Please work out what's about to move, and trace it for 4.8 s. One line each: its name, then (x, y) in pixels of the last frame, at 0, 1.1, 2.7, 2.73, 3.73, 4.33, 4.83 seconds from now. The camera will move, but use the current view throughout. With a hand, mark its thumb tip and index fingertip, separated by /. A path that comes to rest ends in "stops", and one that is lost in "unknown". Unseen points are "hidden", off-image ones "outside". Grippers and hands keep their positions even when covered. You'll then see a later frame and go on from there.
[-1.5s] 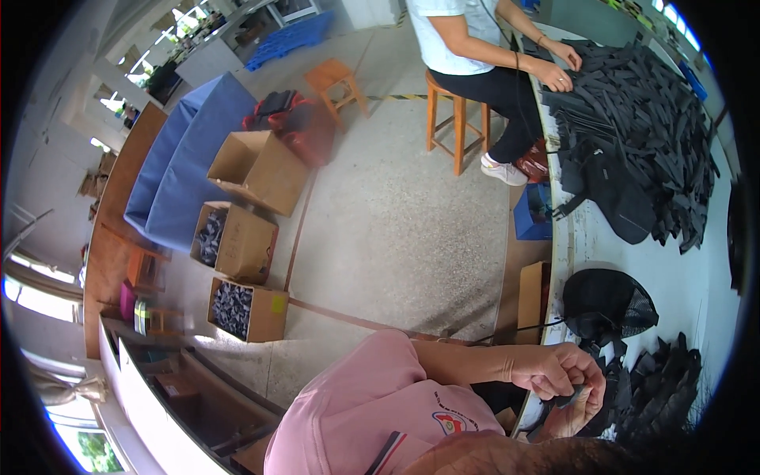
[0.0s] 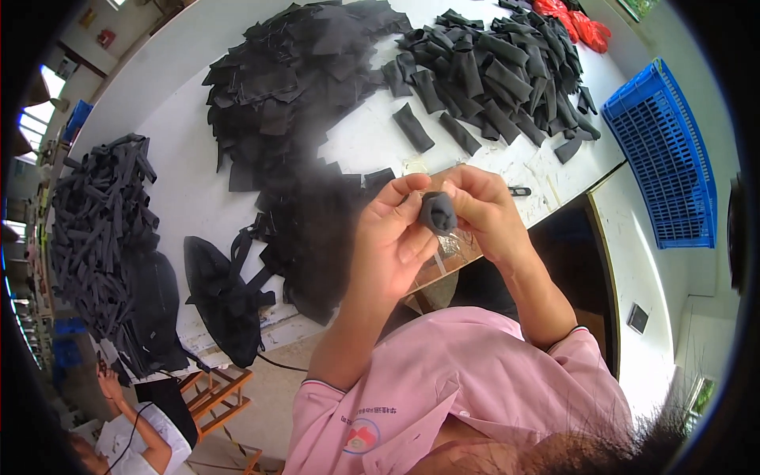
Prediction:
black fabric sleeve: (437, 213) (409, 225) (415, 226) (415, 227) hidden hidden hidden
left hand: (409, 196)/(427, 180) (405, 224)/(416, 211) (388, 226)/(404, 216) (388, 226)/(402, 216) (393, 217)/(391, 215) (393, 219)/(389, 219) (378, 235)/(380, 233)
right hand: (445, 188)/(450, 204) (426, 252)/(433, 202) (420, 241)/(438, 234) (419, 241)/(437, 234) (469, 211)/(453, 239) (456, 229)/(447, 256) (407, 271)/(417, 242)

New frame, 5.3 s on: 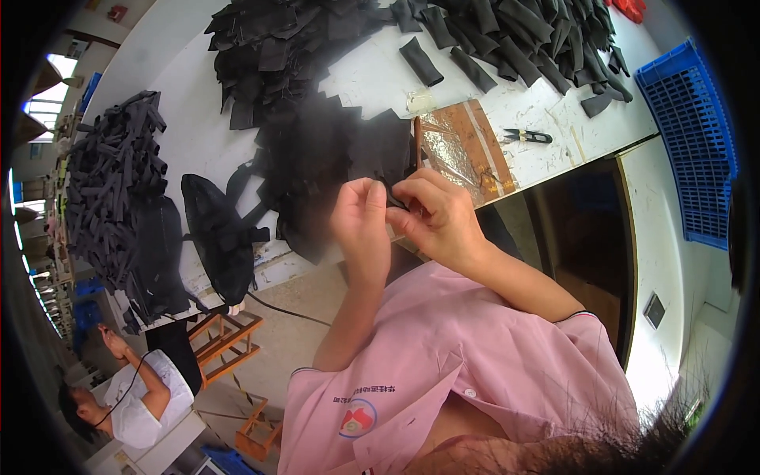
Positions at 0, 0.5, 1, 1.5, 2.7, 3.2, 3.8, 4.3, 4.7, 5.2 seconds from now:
black fabric sleeve: (393, 197) (399, 194) (402, 204) (425, 205) (411, 139) (428, 136) (397, 147) (397, 140) (400, 145) hidden
left hand: (375, 184)/(382, 188) (388, 197)/(374, 192) (392, 201)/(388, 187) (418, 217)/(415, 191) (391, 136)/(392, 120) (439, 140)/(432, 134) (354, 139)/(364, 126) (392, 135)/(392, 113) (384, 154)/(381, 140) (375, 198)/(373, 191)
right hand: (395, 211)/(400, 194) (407, 203)/(408, 192) (416, 202)/(422, 210) (443, 199)/(438, 205) (425, 155)/(433, 141) (422, 162)/(432, 160) (410, 165)/(432, 160) (411, 161)/(437, 160) (407, 159)/(432, 160) (491, 226)/(499, 219)

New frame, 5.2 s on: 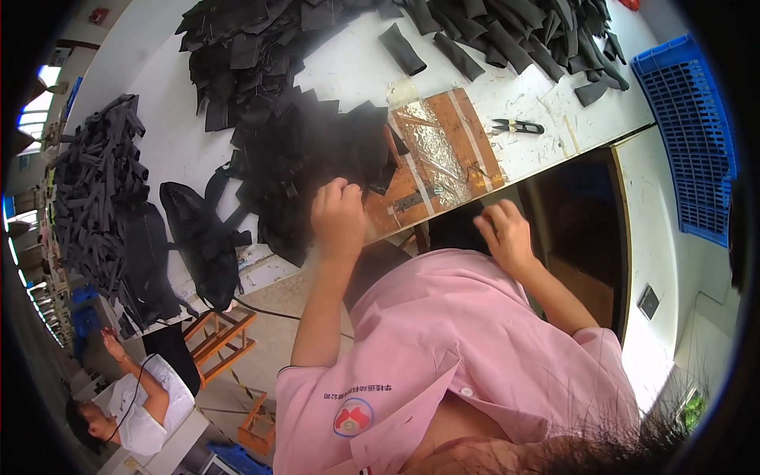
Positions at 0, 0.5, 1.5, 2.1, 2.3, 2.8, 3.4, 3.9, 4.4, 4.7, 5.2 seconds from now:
black fabric sleeve: hidden (360, 185) (397, 208) (401, 220) (413, 233) (422, 246) (415, 224) (413, 208) (400, 226) (393, 221) (415, 251)
left hand: (356, 196)/(354, 188) (344, 200)/(343, 194) (360, 303)/(350, 306) (403, 240)/(393, 226) (409, 240)/(401, 223) (403, 238)/(400, 233) (394, 235)/(392, 234) (404, 234)/(402, 230) (393, 241)/(382, 221) (379, 216)/(370, 200) (414, 278)/(411, 216)
right hand: (479, 222)/(487, 214) (466, 230)/(474, 225) (425, 188)/(423, 194) (410, 226)/(420, 224) (416, 238)/(424, 237) (424, 253)/(428, 249) (420, 237)/(439, 237) (414, 257)/(421, 228) (407, 228)/(410, 223) (407, 212)/(413, 224) (427, 226)/(420, 234)

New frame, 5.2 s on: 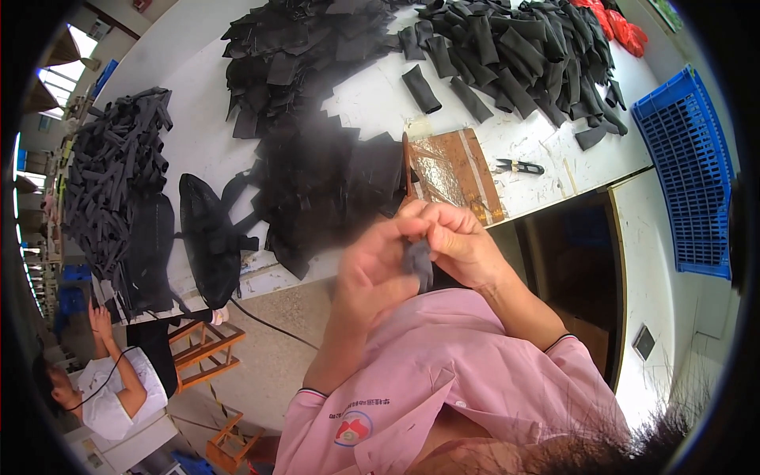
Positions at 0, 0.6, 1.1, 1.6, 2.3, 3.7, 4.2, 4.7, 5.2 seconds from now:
black fabric sleeve: (418, 261) (402, 187) (390, 156) (401, 160) (424, 169) hidden hidden hidden hidden
black fabric sleeve: hidden hidden hidden hidden hidden hidden (361, 224) (391, 225) (395, 227)
left hand: (415, 284)/(417, 229) (359, 160)/(381, 135) (362, 154)/(378, 131) (389, 161)/(390, 145) (438, 173)/(430, 166) (362, 261)/(363, 227) (373, 251)/(367, 244) (385, 232)/(372, 217) (375, 229)/(367, 209)
right hand: (432, 238)/(424, 248) (415, 138)/(420, 161) (401, 140)/(411, 168) (410, 159)/(415, 181) (412, 192)/(416, 187) (458, 191)/(445, 219) (406, 244)/(413, 243) (402, 229)/(407, 216) (396, 212)/(399, 227)

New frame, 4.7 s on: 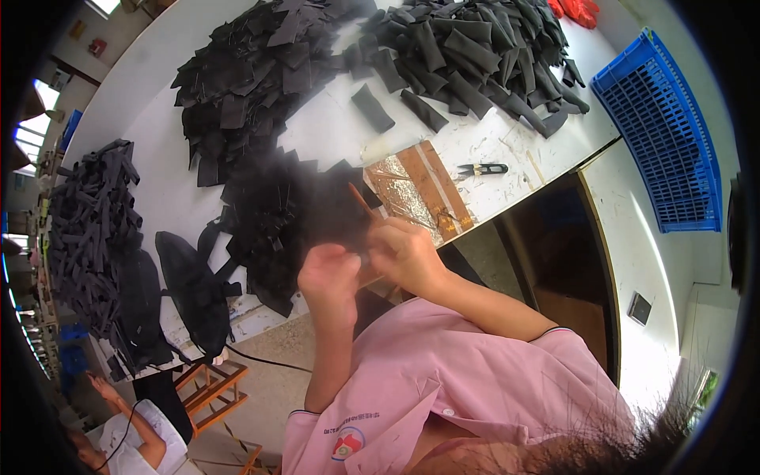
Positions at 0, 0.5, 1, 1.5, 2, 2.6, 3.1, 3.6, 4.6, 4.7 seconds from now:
black fabric sleeve: (360, 253) (363, 256) (369, 259) (343, 194) (357, 193) (335, 197) (367, 196) (349, 198) (358, 193) (356, 192)
left hand: (355, 261)/(340, 249) (344, 260)/(333, 242) (359, 251)/(354, 243) (317, 194)/(332, 176) (332, 199)/(336, 181) (318, 194)/(321, 170) (352, 203)/(349, 188) (342, 198)/(335, 204) (344, 202)/(340, 194) (343, 204)/(338, 197)
right hand: (371, 254)/(373, 242) (360, 242)/(366, 256) (369, 240)/(374, 239) (351, 170)/(368, 194) (357, 171)/(365, 194) (342, 176)/(356, 194) (362, 173)/(371, 189) (358, 214)/(380, 200) (355, 218)/(375, 206) (353, 219)/(373, 207)

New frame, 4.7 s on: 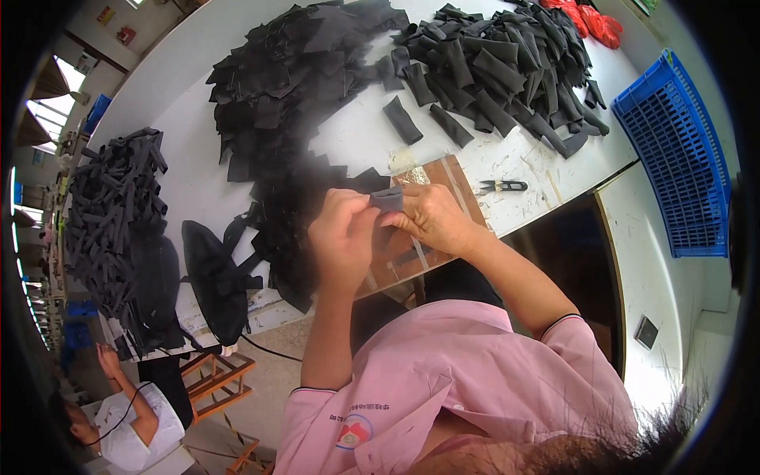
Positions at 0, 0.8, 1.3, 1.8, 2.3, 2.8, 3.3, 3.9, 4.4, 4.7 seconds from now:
black fabric sleeve: (386, 201) (382, 202) (383, 202) (380, 205) (394, 199) (392, 203) (374, 217) (375, 204) (434, 153) (466, 126)
left hand: (373, 211)/(370, 203) (378, 211)/(373, 208) (378, 199)/(374, 204) (371, 213)/(367, 205) (395, 204)/(388, 192) (397, 201)/(391, 191) (350, 212)/(356, 198) (368, 198)/(369, 191) (371, 238)/(370, 224) (373, 239)/(372, 229)
right hand: (381, 225)/(400, 216) (384, 223)/(404, 217) (385, 224)/(408, 221) (388, 230)/(411, 224) (389, 220)/(410, 214) (388, 226)/(410, 222) (386, 227)/(410, 220) (389, 222)/(408, 215) (421, 222)/(419, 246) (414, 240)/(414, 258)

